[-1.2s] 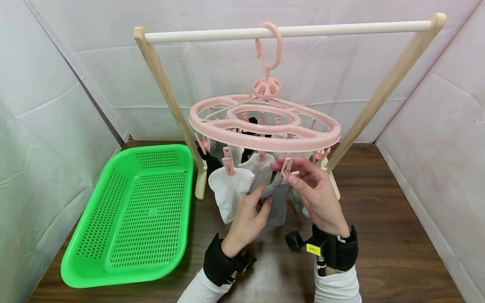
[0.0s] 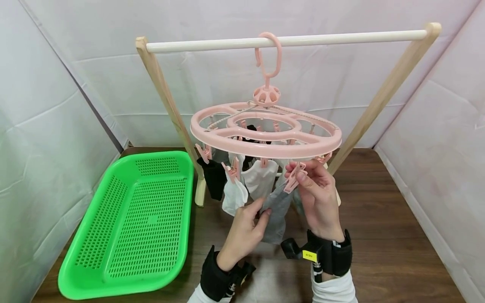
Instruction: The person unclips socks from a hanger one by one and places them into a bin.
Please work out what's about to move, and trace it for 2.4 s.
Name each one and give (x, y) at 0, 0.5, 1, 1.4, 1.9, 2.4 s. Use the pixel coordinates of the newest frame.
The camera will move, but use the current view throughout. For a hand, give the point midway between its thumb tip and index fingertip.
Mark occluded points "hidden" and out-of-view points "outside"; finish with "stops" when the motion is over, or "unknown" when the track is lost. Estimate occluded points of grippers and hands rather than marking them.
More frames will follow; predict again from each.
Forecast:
gray sock: (276, 212) (271, 216) (267, 220) (255, 216) (230, 210) (187, 205)
left hand: (268, 212) (265, 212) (264, 215) (252, 212) (227, 206) (186, 201)
right hand: (298, 169) (302, 168) (300, 175) (297, 178) (277, 189) (262, 193)

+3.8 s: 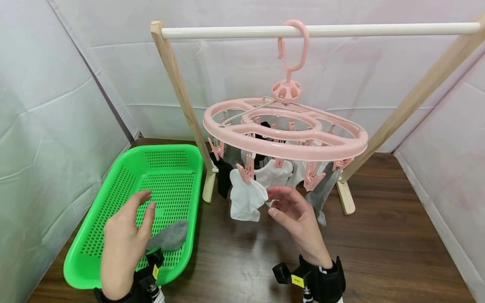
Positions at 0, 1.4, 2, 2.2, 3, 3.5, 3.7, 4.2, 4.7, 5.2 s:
white sock: (247, 196) (247, 196) (247, 196) (247, 196) (239, 210) (238, 212) (235, 211) (202, 202) (173, 199) (158, 197)
left hand: (158, 196) (185, 195) (200, 195) (210, 197) (232, 203) (230, 205) (227, 204) (198, 196) (174, 196) (159, 195)
right hand: (271, 198) (255, 173) (250, 170) (251, 170) (248, 167) (257, 167) (262, 165) stops

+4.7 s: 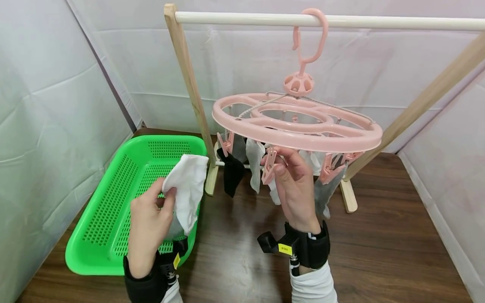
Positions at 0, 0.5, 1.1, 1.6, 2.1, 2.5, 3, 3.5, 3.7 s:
white sock: (187, 188) (173, 185) (158, 180) (194, 195) stops
left hand: (180, 187) (165, 186) (153, 183) (163, 182) (185, 183) (187, 183) (192, 185) (197, 185) (198, 185)
right hand: (275, 158) (275, 157) (274, 173) (272, 182) (283, 178) (300, 161) (295, 148) (289, 149) (289, 147)

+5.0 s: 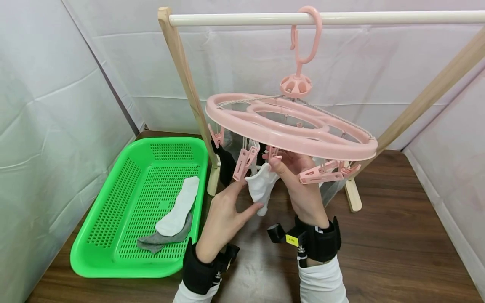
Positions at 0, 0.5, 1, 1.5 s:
white sock: (261, 186) (255, 186) (249, 189) (234, 198)
left hand: (259, 191) (247, 183) (238, 187) (221, 185)
right hand: (274, 149) (270, 150) (274, 149) (284, 146)

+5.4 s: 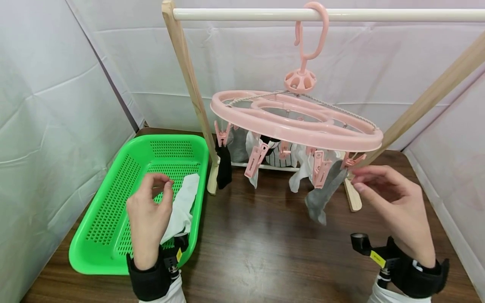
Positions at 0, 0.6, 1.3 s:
left hand: (174, 182) (179, 182) (185, 182)
right hand: (354, 179) (354, 159) (348, 159)

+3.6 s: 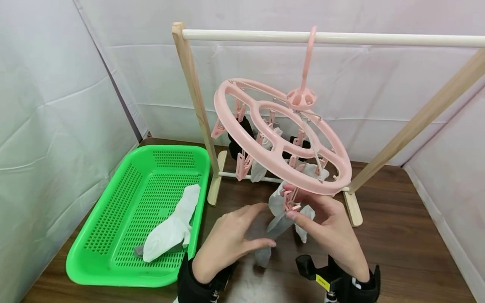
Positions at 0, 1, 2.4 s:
gray sock: (275, 231) (269, 229) (157, 207)
left hand: (273, 221) (260, 222) (139, 187)
right hand: (288, 199) (292, 193) (302, 198)

